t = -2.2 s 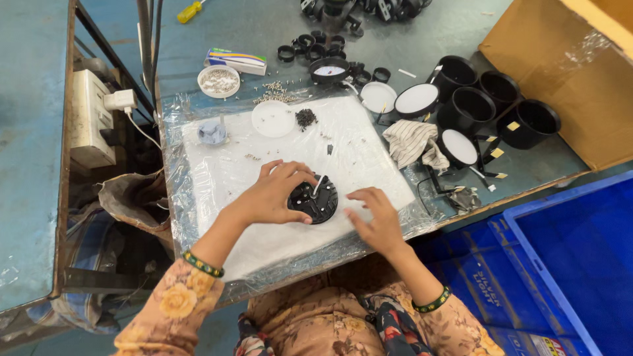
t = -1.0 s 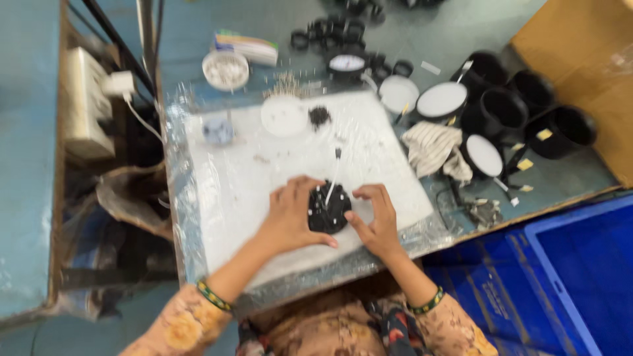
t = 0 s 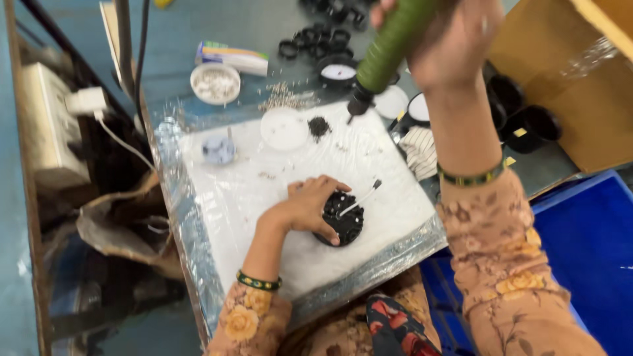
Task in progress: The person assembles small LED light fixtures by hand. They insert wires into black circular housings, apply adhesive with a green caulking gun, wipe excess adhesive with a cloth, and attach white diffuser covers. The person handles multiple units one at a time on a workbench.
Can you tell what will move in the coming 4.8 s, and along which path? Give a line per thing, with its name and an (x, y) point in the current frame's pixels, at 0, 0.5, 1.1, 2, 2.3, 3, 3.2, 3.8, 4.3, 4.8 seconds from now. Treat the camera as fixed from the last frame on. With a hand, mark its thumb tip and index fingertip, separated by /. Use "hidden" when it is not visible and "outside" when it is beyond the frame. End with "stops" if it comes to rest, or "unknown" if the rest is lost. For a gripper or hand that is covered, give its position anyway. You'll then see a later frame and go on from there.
green electric screwdriver: (391, 47) (425, 135) (424, 139) (425, 145) (426, 142) (420, 149) (421, 146) (410, 142) (406, 146) (462, 109)
left hand: (333, 245)/(347, 192) (329, 238)/(349, 192) (330, 236)/(349, 198) (329, 236)/(347, 193) (330, 238)/(350, 193) (328, 239)/(346, 208) (329, 240)/(345, 207) (329, 240)/(348, 208) (333, 238)/(341, 198) (336, 220)/(334, 203)
right hand: outside (467, 163)/(393, 131) (463, 164)/(395, 132) (464, 173)/(398, 137) (465, 167)/(396, 132) (461, 176)/(390, 142) (462, 174)/(392, 140) (444, 161)/(380, 136) (439, 167)/(380, 134) (430, 151)/(420, 110)

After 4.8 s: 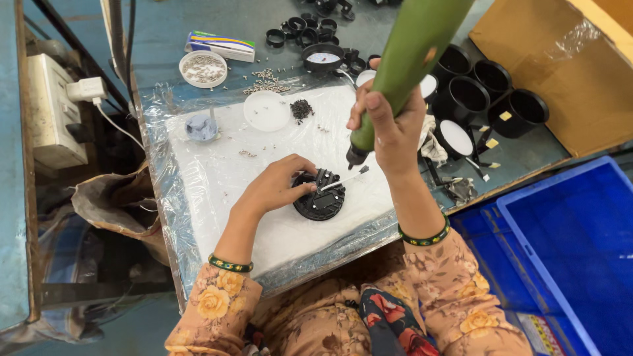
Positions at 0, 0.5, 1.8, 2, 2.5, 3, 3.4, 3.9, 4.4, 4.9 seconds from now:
green electric screwdriver: (408, 57) (368, 14) stops
left hand: (314, 189)/(313, 175) (330, 182)/(331, 177) (317, 190)/(310, 189) (318, 192)/(317, 189) (315, 196)/(318, 193) (315, 196)/(320, 196) (314, 198)/(321, 193) (315, 189)/(312, 185) (314, 192)/(312, 188) (317, 192)/(317, 190)
right hand: (377, 98)/(375, 65) (378, 163)/(375, 151) (345, 221)/(352, 201) (342, 222)/(353, 195) (342, 219)/(353, 192) (322, 230)/(339, 175) stops

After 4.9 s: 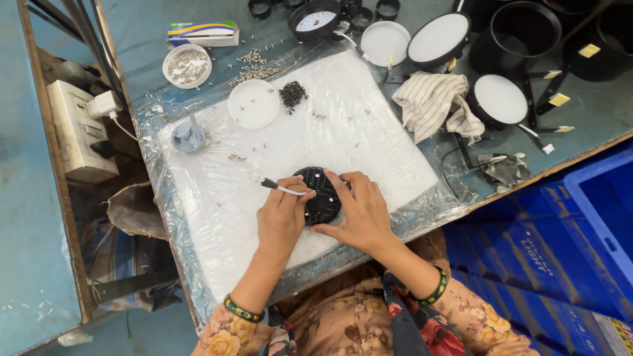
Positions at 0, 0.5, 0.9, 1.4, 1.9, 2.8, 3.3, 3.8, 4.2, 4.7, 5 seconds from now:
left hand: (308, 191)/(306, 190) (311, 192)/(308, 189) (311, 195)/(311, 192) (305, 197)/(313, 198) (300, 181)/(288, 168) (293, 165)/(289, 152) (306, 226)/(297, 181) (332, 231)/(301, 173) stops
right hand: (316, 231)/(328, 171) (317, 230)/(327, 170) (316, 229)/(326, 171) (319, 227)/(326, 170) (312, 229)/(327, 171) (319, 233)/(326, 181) (319, 194)/(322, 190) (313, 193)/(324, 188) (311, 191)/(321, 193) (307, 193)/(313, 197) (319, 194)/(325, 181)

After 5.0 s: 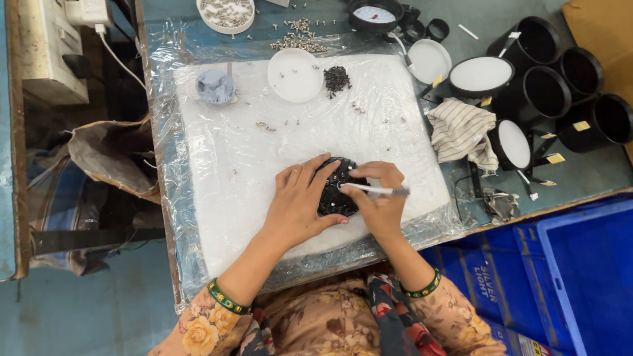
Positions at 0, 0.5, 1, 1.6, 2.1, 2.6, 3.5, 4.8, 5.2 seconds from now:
left hand: (348, 226)/(335, 163) (347, 224)/(335, 164) (347, 222)/(336, 162) (346, 221)/(337, 161) (340, 215)/(333, 166) (349, 184)/(348, 158) (334, 177)/(324, 173) (328, 170)/(323, 167) (328, 167)/(311, 139)
right hand: (345, 189)/(357, 178) (344, 182)/(349, 177) (346, 184)/(346, 176) (345, 183)/(341, 178) (376, 165)/(363, 161) (368, 186)/(363, 171) (318, 226)/(341, 171) (354, 187)/(349, 175) (353, 194)/(345, 185)

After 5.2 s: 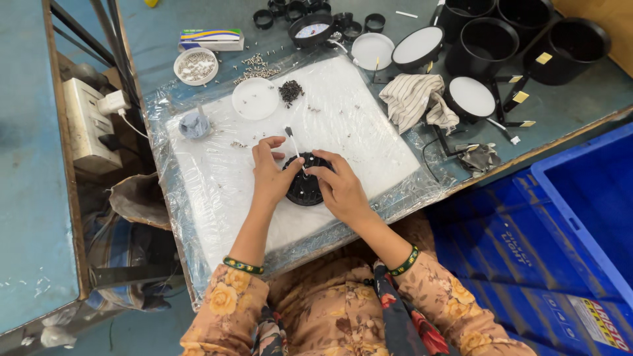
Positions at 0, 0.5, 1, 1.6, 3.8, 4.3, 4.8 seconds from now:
black round light housing with white wire: (308, 179) (307, 182) (304, 180) (305, 178) hidden (305, 186) (298, 189)
left hand: (301, 162)/(281, 143) (293, 178)/(286, 174) (299, 158)/(291, 151) (304, 175)/(302, 168) unknown

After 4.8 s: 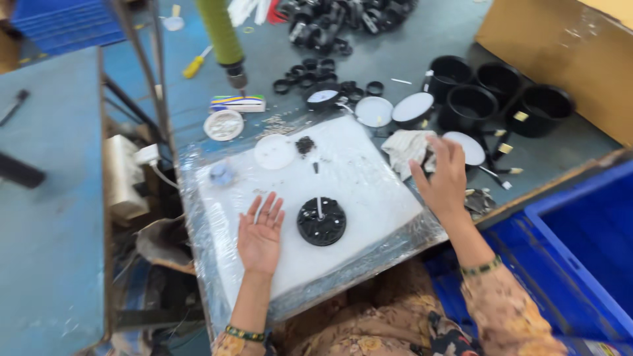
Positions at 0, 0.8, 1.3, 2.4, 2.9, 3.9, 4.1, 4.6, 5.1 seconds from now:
white striped cloth: (408, 151) (341, 203) (355, 249) (351, 249) (335, 251) (362, 259) (392, 270) (401, 261) (337, 202)
left hand: (240, 212)/(260, 197) (358, 237)/(350, 196) (380, 300)/(378, 257) (339, 243)/(360, 220) (332, 248)/(316, 223) (381, 300)/(343, 242) (426, 348)/(409, 272) (324, 258)/(304, 217) (335, 247)/(298, 198)
right hand: (414, 165)/(427, 149) (354, 205)/(359, 184) (370, 233)/(363, 218) (368, 280)/(358, 240) (360, 292)/(358, 226) (406, 270)/(378, 242) (410, 256)/(392, 240) (403, 236)/(405, 228) (335, 217)/(324, 205)

